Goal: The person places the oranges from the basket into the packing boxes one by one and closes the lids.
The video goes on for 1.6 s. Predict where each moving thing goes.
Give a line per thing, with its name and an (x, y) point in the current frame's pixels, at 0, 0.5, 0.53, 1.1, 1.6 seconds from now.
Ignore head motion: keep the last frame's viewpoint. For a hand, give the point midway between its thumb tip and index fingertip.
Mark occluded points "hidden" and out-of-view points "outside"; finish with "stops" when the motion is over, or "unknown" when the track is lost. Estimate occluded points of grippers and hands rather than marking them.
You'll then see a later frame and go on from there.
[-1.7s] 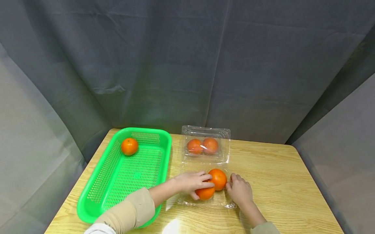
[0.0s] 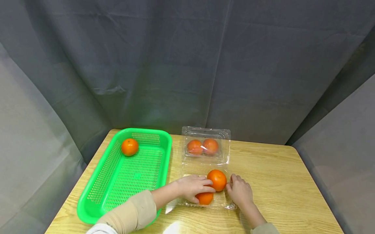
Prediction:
left hand: (212, 195) (211, 183) (210, 181) (189, 151) unknown

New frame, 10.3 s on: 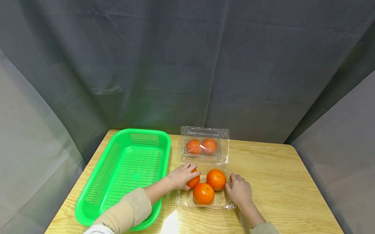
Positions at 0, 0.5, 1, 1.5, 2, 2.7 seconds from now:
left hand: (201, 180) (201, 180) (202, 167) (190, 136) (183, 131) unknown

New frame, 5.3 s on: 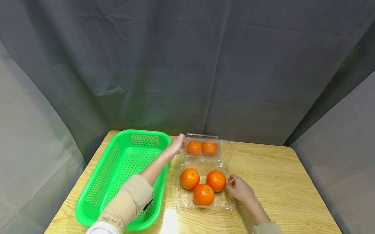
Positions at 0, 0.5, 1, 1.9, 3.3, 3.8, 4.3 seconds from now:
left hand: (191, 139) (191, 140) (191, 143) (193, 153) (197, 181) (196, 190) (195, 191)
right hand: (232, 181) (242, 157) (243, 148) (240, 159) (238, 183) (235, 189) (235, 193)

